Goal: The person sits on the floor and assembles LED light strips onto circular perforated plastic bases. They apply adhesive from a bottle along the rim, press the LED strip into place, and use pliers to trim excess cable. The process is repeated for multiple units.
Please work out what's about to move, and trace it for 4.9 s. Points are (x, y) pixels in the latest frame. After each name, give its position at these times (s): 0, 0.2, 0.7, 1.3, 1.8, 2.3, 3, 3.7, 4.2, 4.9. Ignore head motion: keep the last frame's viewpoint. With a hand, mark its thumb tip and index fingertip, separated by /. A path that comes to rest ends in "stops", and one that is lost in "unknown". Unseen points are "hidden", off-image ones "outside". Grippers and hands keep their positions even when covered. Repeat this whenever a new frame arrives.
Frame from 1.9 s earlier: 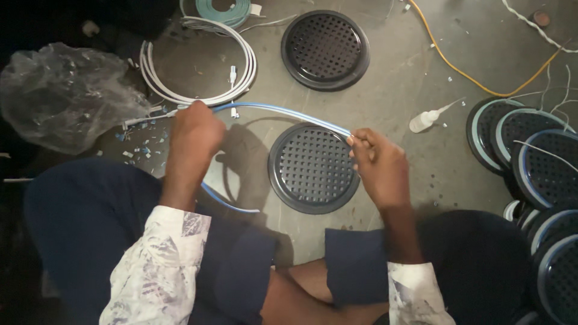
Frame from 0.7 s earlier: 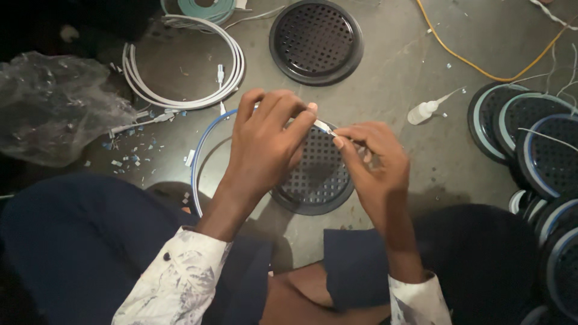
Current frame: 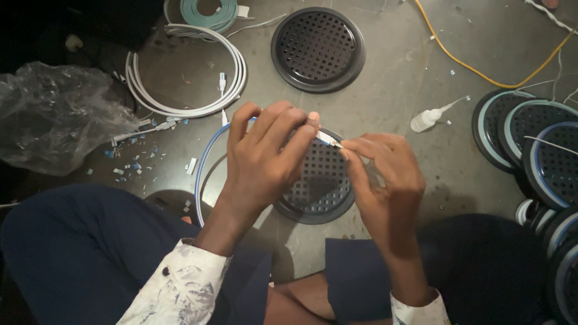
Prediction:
blue LED strip with white wire: (202, 158) (202, 158) (199, 171) (180, 174) (172, 171) (172, 180) (165, 184) (158, 189) stops
black round perforated base: (313, 176) (313, 176) (313, 176) (311, 179) (298, 176) stops
white glue bottle with long nozzle: (426, 120) (426, 120) (426, 120) (426, 120) (426, 120) (417, 123) (336, 128) (327, 122) (330, 140) (329, 144)
left hand: (310, 128)/(313, 123) (315, 124)/(314, 125) (298, 134)/(308, 114) (279, 139)/(278, 141) (269, 130)/(263, 132) (279, 133)/(273, 131) (278, 131)/(279, 124) (273, 130)/(283, 126) stops
right hand: (347, 152)/(351, 143) (351, 150)/(354, 139) (370, 137)/(374, 127) (339, 176)/(360, 160) (357, 161)/(378, 166) (417, 128)/(422, 127) (364, 129)/(371, 125) (352, 136)/(356, 112) (354, 148)/(358, 129) (352, 149)/(357, 136)

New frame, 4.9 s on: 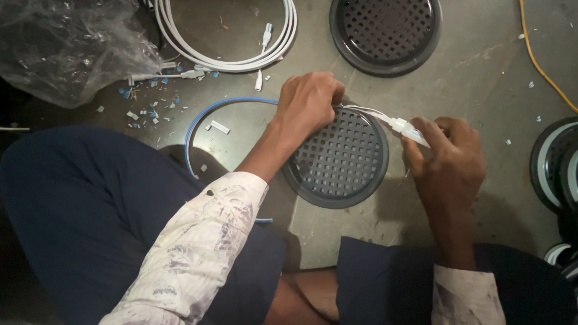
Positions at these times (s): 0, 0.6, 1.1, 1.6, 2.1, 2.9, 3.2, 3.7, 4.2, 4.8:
blue LED strip with white wire: (188, 140) (189, 140) (188, 139) (190, 138) (189, 141) (292, 187) (296, 188) (301, 197) (302, 196) (304, 192)
white glue bottle with long nozzle: (409, 132) (406, 131) (459, 114) (453, 119) (449, 123) stops
right hand: (409, 141)/(419, 127) (409, 140)/(417, 128) (449, 126)/(462, 119) (437, 130)/(466, 126) (285, 234)/(273, 208) (477, 137)/(473, 132) (470, 111)/(467, 105) (386, 146)/(398, 128) (388, 150)/(389, 142) (383, 150)/(389, 139)

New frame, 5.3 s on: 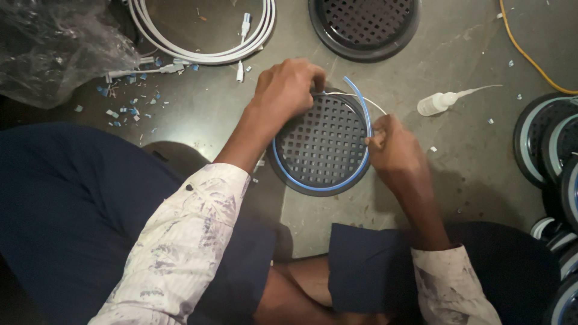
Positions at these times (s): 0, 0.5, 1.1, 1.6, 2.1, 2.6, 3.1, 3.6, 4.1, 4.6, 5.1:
blue LED strip with white wire: (296, 182) (299, 182) (297, 178) (296, 178) (298, 178) (297, 177) (297, 178) (297, 178) (296, 174) (290, 163) (289, 160)
white glue bottle with long nozzle: (436, 104) (436, 104) (436, 104) (436, 103) (405, 98) (384, 107) (379, 106) (394, 109) (382, 132) (402, 135) (401, 107)
left hand: (304, 92)/(319, 87) (289, 92)/(288, 84) (296, 94)/(305, 83) (299, 89)/(311, 81) (303, 93)/(319, 84) (305, 94)/(317, 83) (305, 97)/(317, 85) (305, 95)/(317, 86) (316, 108)/(320, 90) (305, 87)/(317, 81) (302, 92)/(318, 82)
right hand: (369, 137)/(379, 128) (367, 144)/(381, 144) (423, 129)/(465, 112) (431, 108)/(441, 101) (404, 113)/(410, 93) (395, 120)/(400, 102) (393, 119)/(397, 102) (400, 121)/(409, 106) (384, 140)/(396, 134) (398, 142)/(409, 135) (405, 116)/(410, 99)

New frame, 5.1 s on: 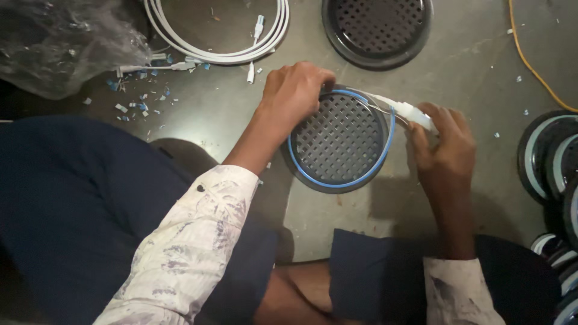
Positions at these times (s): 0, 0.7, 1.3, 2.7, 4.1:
blue LED strip with white wire: (294, 162) (296, 164) (294, 156) (287, 150) (286, 150)
white glue bottle with long nozzle: (416, 116) (395, 110) (421, 124) (413, 134) (407, 121)
right hand: (414, 124)/(420, 108) (398, 119)/(403, 105) (414, 130)/(424, 125) (404, 138)/(414, 125) (404, 129)/(412, 114)

